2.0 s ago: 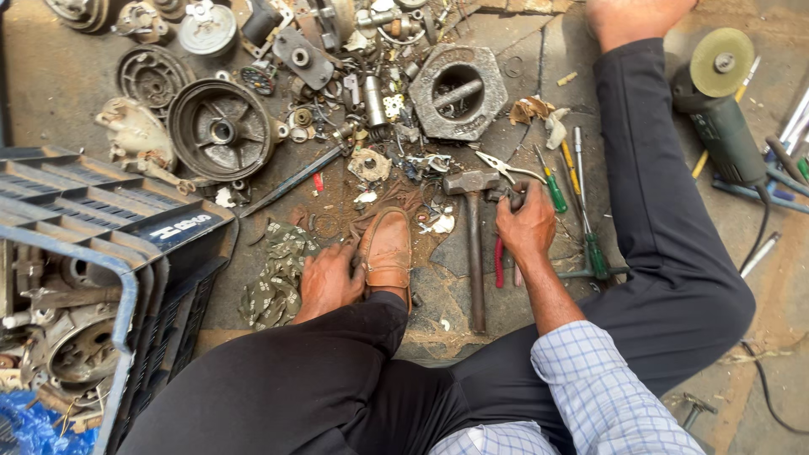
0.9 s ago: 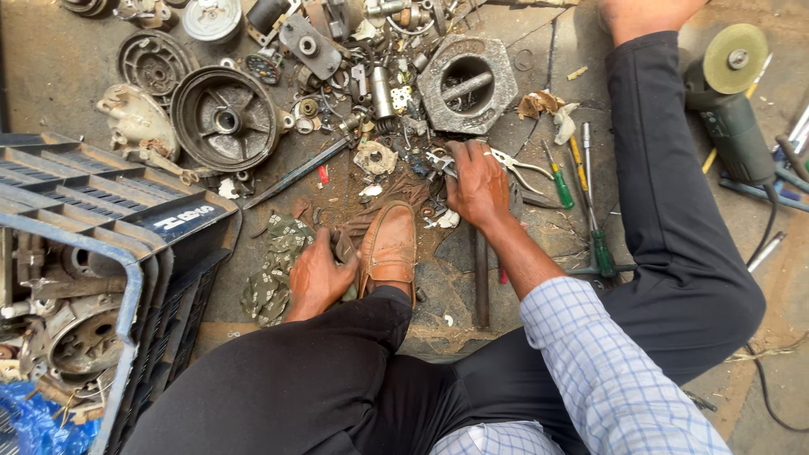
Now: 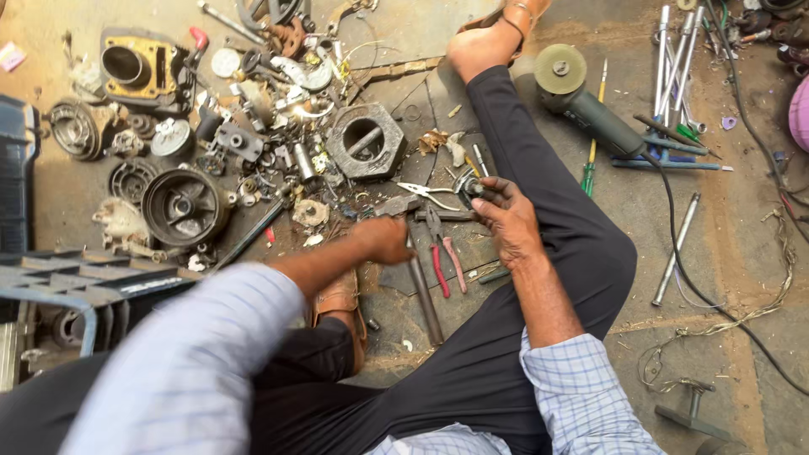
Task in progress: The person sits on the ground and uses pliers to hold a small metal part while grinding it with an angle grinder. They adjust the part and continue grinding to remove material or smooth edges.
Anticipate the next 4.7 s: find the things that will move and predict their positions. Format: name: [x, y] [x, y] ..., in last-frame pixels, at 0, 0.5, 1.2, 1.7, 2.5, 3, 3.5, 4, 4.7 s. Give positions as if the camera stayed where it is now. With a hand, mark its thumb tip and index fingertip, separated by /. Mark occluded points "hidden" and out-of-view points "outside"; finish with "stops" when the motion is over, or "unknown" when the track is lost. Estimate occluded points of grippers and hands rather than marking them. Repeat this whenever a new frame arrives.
red-handled pliers: [441, 248] [451, 231] [359, 181] [267, 177] [250, 225] [315, 218] [324, 223] [332, 214] [311, 197]
small metal bracket part: [469, 190] [478, 179] [513, 179] [497, 162] [468, 132] [384, 123] [394, 142] [410, 142] [429, 120]
left hand: [415, 256]/[396, 245] [444, 249]/[433, 240] [378, 183]/[376, 173] [305, 188]/[304, 180] [284, 231]/[284, 218] [339, 231]/[344, 225] [345, 237]/[353, 220] [351, 233]/[356, 209] [340, 228]/[324, 212]
right hand: [476, 205]/[486, 182] [488, 192]/[491, 170] [514, 217]/[529, 171] [629, 247]/[659, 211] [473, 174]/[481, 99] [370, 155]/[383, 103] [352, 183]/[366, 141] [368, 170]/[386, 125] [398, 153]/[408, 100]

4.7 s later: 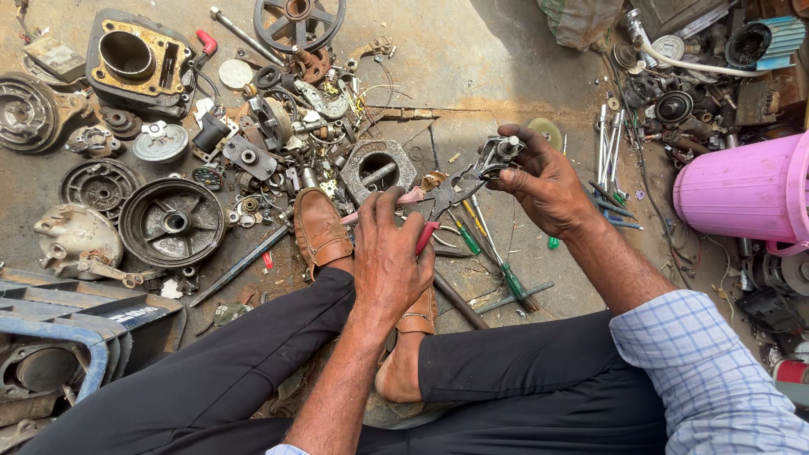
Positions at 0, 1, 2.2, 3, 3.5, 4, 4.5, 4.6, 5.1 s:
red-handled pliers: [420, 209] [426, 219] [425, 231] [433, 234] [429, 225] [428, 226] [427, 233] [428, 233] [422, 231]
small metal bracket part: [498, 154] [491, 161] [487, 163] [493, 157] [488, 160] [484, 160] [475, 168] [476, 168] [467, 162]
left hand: [429, 244]/[417, 227] [432, 251]/[424, 228] [432, 261]/[422, 235] [449, 262]/[432, 238] [435, 255]/[423, 238] [434, 248]/[419, 228] [428, 254]/[410, 227] [425, 258]/[409, 230] [426, 248]/[407, 224]
right hand: [504, 174]/[503, 132] [489, 182]/[494, 140] [498, 164]/[489, 145] [507, 152]/[497, 140] [500, 158]/[494, 142] [497, 159]/[493, 142] [490, 168]/[485, 152] [488, 167]/[484, 153] [463, 191]/[464, 183]

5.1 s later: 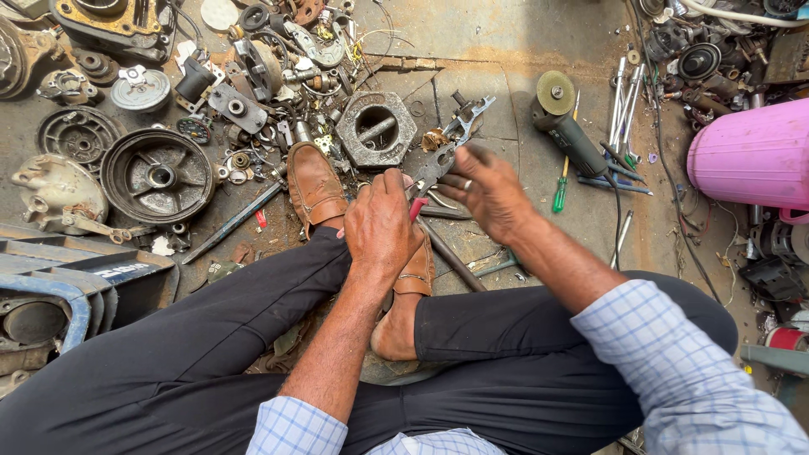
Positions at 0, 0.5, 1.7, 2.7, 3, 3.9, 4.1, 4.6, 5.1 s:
red-handled pliers: [416, 191] [431, 194] [413, 205] [390, 189] [378, 183] [373, 179] [375, 179] [373, 173] [378, 184]
small metal bracket part: [466, 118] [479, 110] [443, 103] [439, 111] [440, 111] [435, 110] [441, 108] [437, 107] [455, 104]
left hand: [419, 209]/[400, 183] [428, 231]/[405, 202] [417, 236]/[425, 234] [383, 236]/[378, 172] [375, 228]/[375, 160] [372, 219]/[384, 160] [368, 217]/[385, 162] [369, 206]/[382, 155] [378, 221]/[384, 163]
right hand: [461, 149]/[462, 142] [430, 135]/[440, 139] [462, 93]/[441, 82] [452, 93]/[439, 90] [452, 94]/[440, 90] [455, 102]/[436, 87] [460, 100]/[443, 85] [456, 102]/[440, 85] [481, 92]/[462, 87]

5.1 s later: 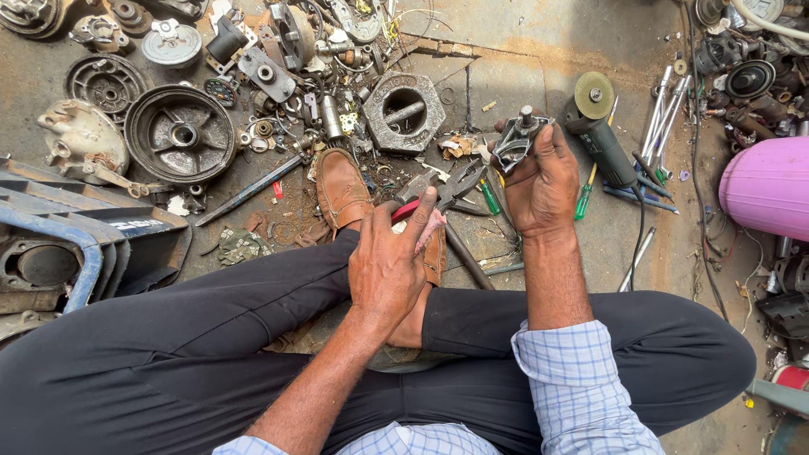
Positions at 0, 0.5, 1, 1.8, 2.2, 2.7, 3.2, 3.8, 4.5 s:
red-handled pliers: [425, 211] [428, 205] [426, 203] [415, 216] [410, 216] [421, 213] [436, 224] [428, 235] [444, 248]
small metal bracket part: [518, 136] [504, 139] [501, 136] [482, 148] [477, 143] [472, 140] [505, 149] [485, 141] [490, 155]
left hand: [419, 246]/[434, 193] [420, 236]/[442, 195] [428, 227]/[440, 192] [418, 226]/[393, 204] [412, 223]/[388, 210] [413, 238]/[395, 219] [422, 261]/[400, 225] [448, 278]/[430, 276] [453, 297]/[443, 288]
right hand: [550, 130]/[529, 119] [533, 125]/[523, 127] [517, 125]/[516, 123] [497, 133]/[500, 134] [514, 144]/[496, 137] [423, 200]/[409, 191] [440, 183]/[442, 196] [549, 163]/[584, 97] [483, 120]/[483, 153]

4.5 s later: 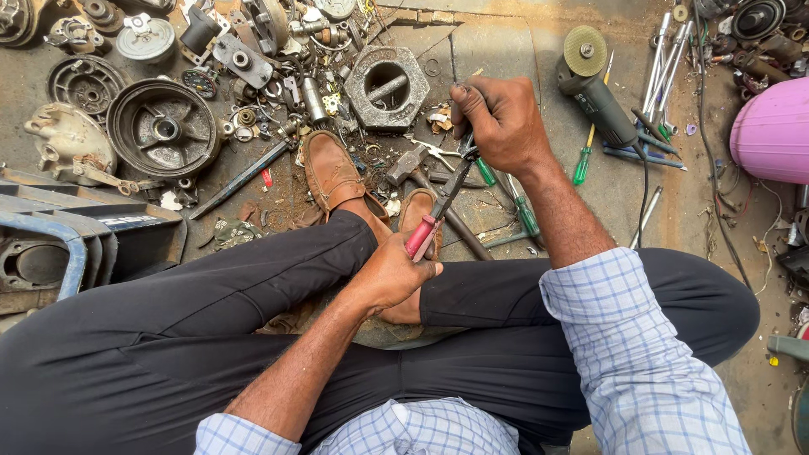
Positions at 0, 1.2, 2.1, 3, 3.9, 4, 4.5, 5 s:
red-handled pliers: [430, 222] [413, 225] [413, 217] [390, 190] [379, 153] [376, 158] [370, 165] [376, 168]
small metal bracket part: [465, 124] [446, 125] [458, 103] [397, 109] [404, 85] [402, 94] [395, 101] [400, 101]
left hand: [441, 270]/[431, 262] [416, 255]/[417, 238] [440, 251]/[416, 251] [408, 207]/[408, 210] [381, 131]/[395, 165] [369, 132]/[391, 167] [366, 146]/[383, 176] [369, 137]/[393, 167]
right hand: [454, 87]/[459, 123] [437, 89]/[444, 116] [429, 93]/[453, 68] [417, 104]/[410, 127] [473, 124]/[477, 105] [448, 192]/[439, 172] [448, 242]/[437, 232] [418, 109]/[415, 87]

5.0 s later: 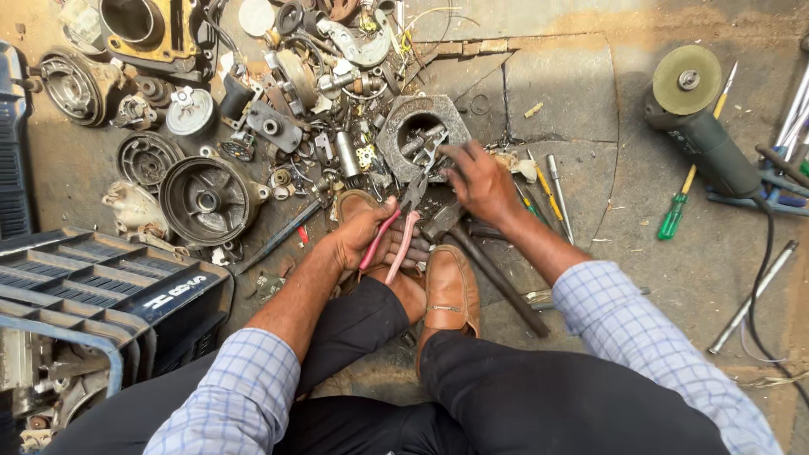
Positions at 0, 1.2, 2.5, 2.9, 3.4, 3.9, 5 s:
angle grinder: [699, 123] [699, 123] [597, 173] [592, 186] [579, 203] [609, 237] [585, 194]
left hand: [391, 190]/[418, 221] [413, 224]/[404, 224] [418, 232]/[410, 236] [418, 232]/[409, 234] [417, 233]/[409, 236] [414, 223]/[408, 235] [426, 238]/[416, 242]
right hand: [443, 168]/[440, 142] [639, 140]/[676, 99] [554, 206]/[560, 175] [559, 214]/[571, 180] [621, 210]/[573, 195] [654, 238]/[573, 224] [559, 219]/[584, 184]

